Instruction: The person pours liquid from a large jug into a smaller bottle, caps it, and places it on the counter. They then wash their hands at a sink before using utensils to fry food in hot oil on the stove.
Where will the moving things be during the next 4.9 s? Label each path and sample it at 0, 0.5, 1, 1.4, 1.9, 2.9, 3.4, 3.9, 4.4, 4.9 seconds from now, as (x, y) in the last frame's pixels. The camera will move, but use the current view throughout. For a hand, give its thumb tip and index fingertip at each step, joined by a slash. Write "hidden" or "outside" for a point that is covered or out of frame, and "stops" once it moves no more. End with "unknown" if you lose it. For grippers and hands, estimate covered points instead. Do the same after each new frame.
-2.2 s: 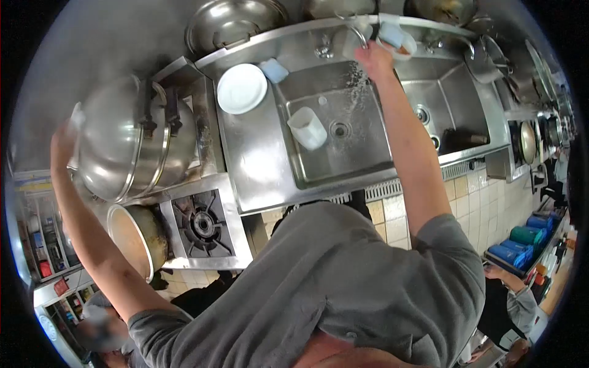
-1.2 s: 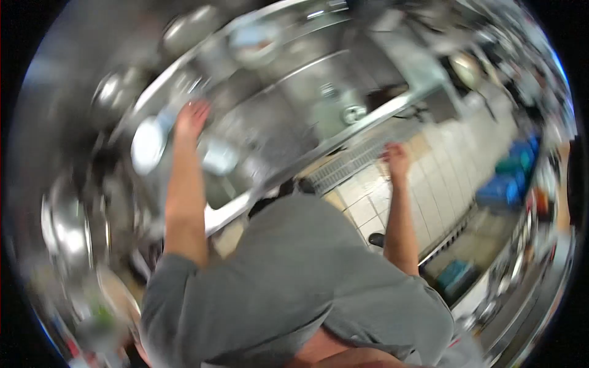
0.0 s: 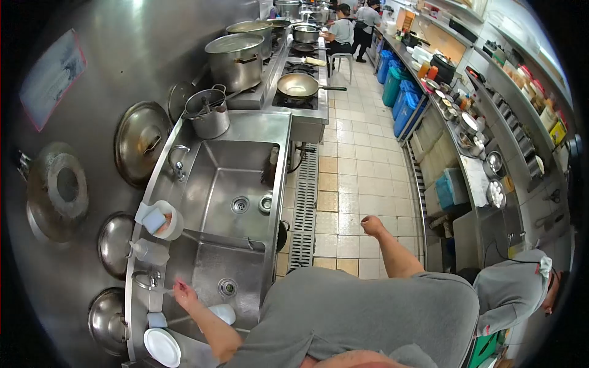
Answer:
left hand: (171, 280)/(174, 278) (144, 288)/(144, 284) (154, 266)/(155, 262) (163, 273)/(162, 272) (162, 263)/(166, 264) (175, 284)/(173, 279) (155, 274)/(158, 269) (147, 279)/(150, 277) (168, 272)/(162, 272) (232, 225)/(220, 226)
right hand: (362, 220)/(362, 220) (304, 199)/(303, 198) (210, 269)/(204, 262) (157, 274)/(164, 277) (161, 266)/(166, 271) (161, 282)/(164, 284) (257, 237)/(258, 237) (401, 263)/(402, 267) (394, 244)/(393, 245) (407, 222)/(408, 221)

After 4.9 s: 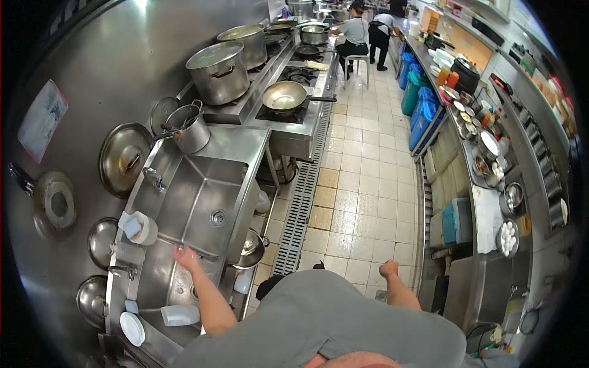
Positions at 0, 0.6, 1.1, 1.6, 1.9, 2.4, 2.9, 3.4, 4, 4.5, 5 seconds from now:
left hand: (186, 243)/(178, 243) (267, 209)/(265, 206) (300, 173)/(297, 174) (362, 121)/(360, 120) (351, 106)/(348, 107) (338, 98)/(337, 100) (340, 85)/(338, 88) (341, 95)/(342, 99) (355, 88)/(354, 91) (351, 72)/(350, 77) (354, 83)/(351, 86)
right hand: (383, 264)/(386, 262) (400, 258)/(400, 257) (409, 236)/(408, 237) (424, 189)/(424, 190) (425, 125)/(425, 124) (411, 129)/(411, 131) (403, 93)/(403, 92) (347, 36)/(345, 39) (309, 16)/(306, 20) (311, 19)/(311, 20) (313, 18)/(313, 18)

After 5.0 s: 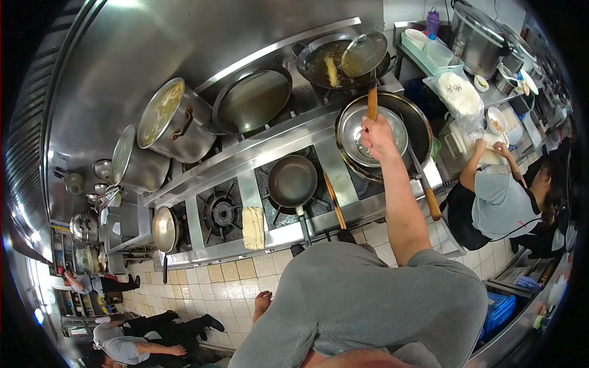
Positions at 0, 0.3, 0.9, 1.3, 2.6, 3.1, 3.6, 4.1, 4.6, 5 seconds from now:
mesh skimmer with wooden handle: (373, 83) (370, 86) (361, 84) (350, 85) (363, 83) (372, 79) (371, 75) (368, 81) (356, 87) (365, 82)
fried spring roll: (331, 71) (331, 71) (327, 67) (325, 63) (341, 65) (338, 67) (342, 70) (338, 69) (336, 64) (346, 61)
right hand: (363, 117)/(367, 118) (363, 119)/(366, 121) (357, 116)/(359, 118) (350, 113)/(352, 117) (359, 120)/(362, 121) (364, 119)/(367, 121) (364, 112)/(367, 115) (366, 122)/(369, 123) (362, 114)/(363, 118) (365, 115)/(366, 121)

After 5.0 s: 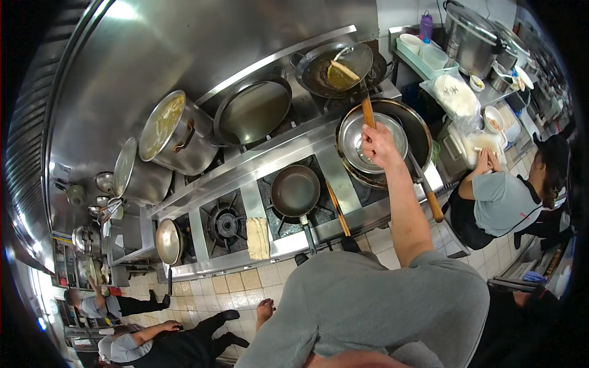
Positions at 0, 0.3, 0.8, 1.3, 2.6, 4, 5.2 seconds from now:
fried spring roll: (345, 70) (354, 67) (348, 69) (342, 70) (335, 77) (318, 81) (317, 82)

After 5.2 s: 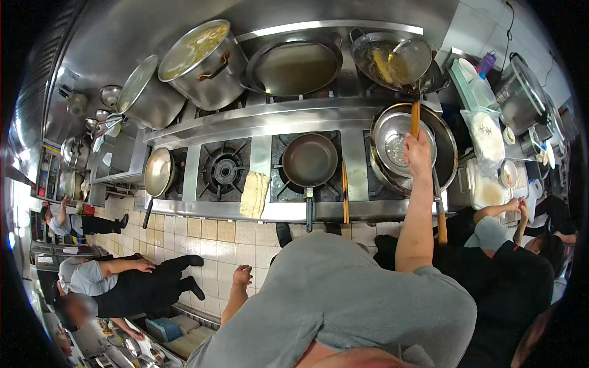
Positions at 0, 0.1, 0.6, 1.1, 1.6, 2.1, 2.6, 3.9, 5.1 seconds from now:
mesh skimmer with wooden handle: (417, 94) (415, 95) (409, 96) (403, 93) (408, 93) (423, 93) (419, 92) (411, 89) (408, 86)
fried spring roll: (382, 65) (381, 65) (374, 61) (391, 63) (396, 62) (389, 66) (388, 68) (378, 64) (373, 63)
right hand: (408, 131)/(409, 132) (408, 132)/(409, 134) (415, 129)/(409, 124) (414, 122)/(405, 116) (405, 122)/(404, 125) (410, 126)/(411, 129) (407, 126)/(409, 129) (402, 126)/(402, 127) (401, 127)/(402, 128)

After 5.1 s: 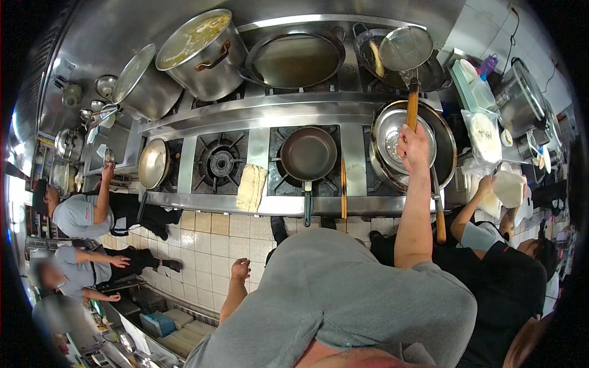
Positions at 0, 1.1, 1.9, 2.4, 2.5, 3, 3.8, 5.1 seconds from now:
mesh skimmer with wooden handle: (413, 84) (406, 91) (414, 94) (429, 87) (432, 87) (415, 90) (418, 93) (416, 85)
fried spring roll: (377, 59) (379, 58) (383, 65) (387, 67) (387, 67) (387, 67) (387, 66) (379, 56)
left hand: (249, 258)/(248, 257) (250, 260)/(248, 258) (248, 250)/(245, 247) (258, 199)/(253, 190) stops
right hand: (405, 124)/(405, 125) (405, 125)/(405, 127) (403, 130)/(404, 131) (416, 133)/(424, 121) (418, 136)/(426, 125) (408, 142)/(410, 129) (417, 133)/(417, 129) (409, 130)/(412, 120)

